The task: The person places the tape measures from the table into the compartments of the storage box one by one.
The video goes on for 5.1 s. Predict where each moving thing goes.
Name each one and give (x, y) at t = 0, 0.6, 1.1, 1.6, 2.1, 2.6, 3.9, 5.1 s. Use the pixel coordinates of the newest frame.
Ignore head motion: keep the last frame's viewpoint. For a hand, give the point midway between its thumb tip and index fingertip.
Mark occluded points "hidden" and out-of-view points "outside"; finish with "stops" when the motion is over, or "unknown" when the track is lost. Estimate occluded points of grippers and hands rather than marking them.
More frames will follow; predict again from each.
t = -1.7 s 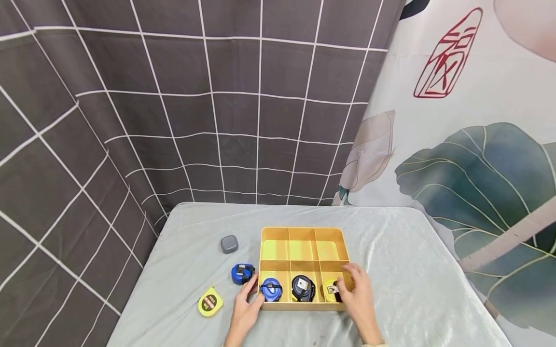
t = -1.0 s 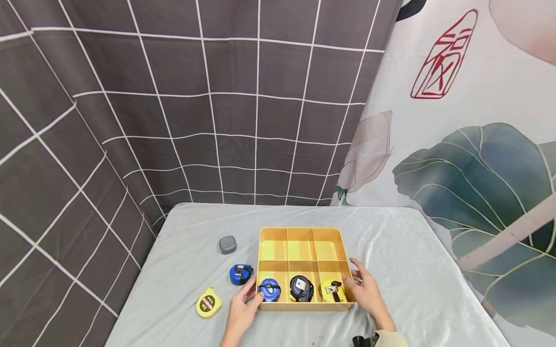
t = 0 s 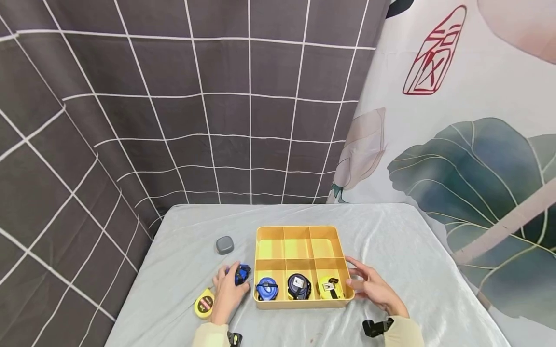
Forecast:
blue and black tape measure: (241, 275) (241, 274) (242, 272) (243, 271) (243, 270) (244, 258) (310, 246) (331, 245)
left hand: (246, 274) (245, 274) (248, 272) (250, 272) (250, 271) (250, 259) (317, 247) (336, 247)

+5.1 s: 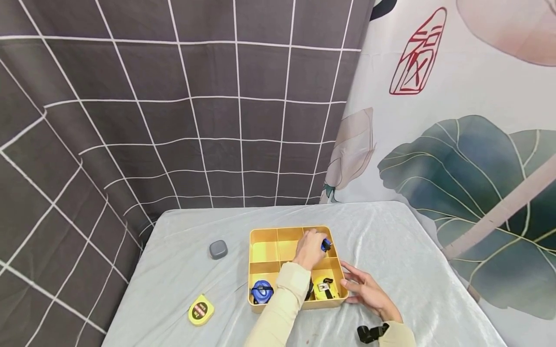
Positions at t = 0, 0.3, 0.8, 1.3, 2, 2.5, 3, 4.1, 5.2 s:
blue and black tape measure: (324, 245) (325, 246) (325, 248) (326, 252) hidden hidden (314, 251) stops
left hand: (329, 247) (329, 249) (328, 252) (328, 250) (325, 253) (329, 256) (307, 265) (210, 304) (214, 300)

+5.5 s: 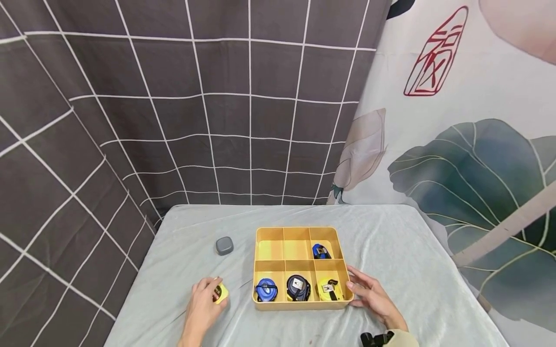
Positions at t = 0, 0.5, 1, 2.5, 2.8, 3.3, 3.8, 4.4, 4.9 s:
yellow tape measure with round dark label: (219, 293) (236, 276) (260, 257) (302, 246) (304, 248) (307, 248) hidden hidden hidden
left hand: (227, 290) (243, 273) (267, 257) (309, 249) (311, 249) (310, 255) stops

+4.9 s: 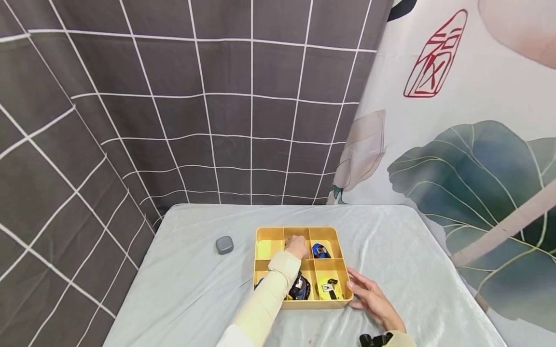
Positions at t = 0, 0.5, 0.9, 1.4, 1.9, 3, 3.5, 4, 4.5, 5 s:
gray square tape measure: (224, 245) (224, 245) (224, 245) (224, 245) (229, 242) (236, 235) (255, 235) (273, 240) (276, 244) (277, 248)
left hand: (306, 256) (309, 251) (281, 247) (242, 242) (236, 245) (242, 235) (262, 236) (281, 243) (282, 248) (279, 255)

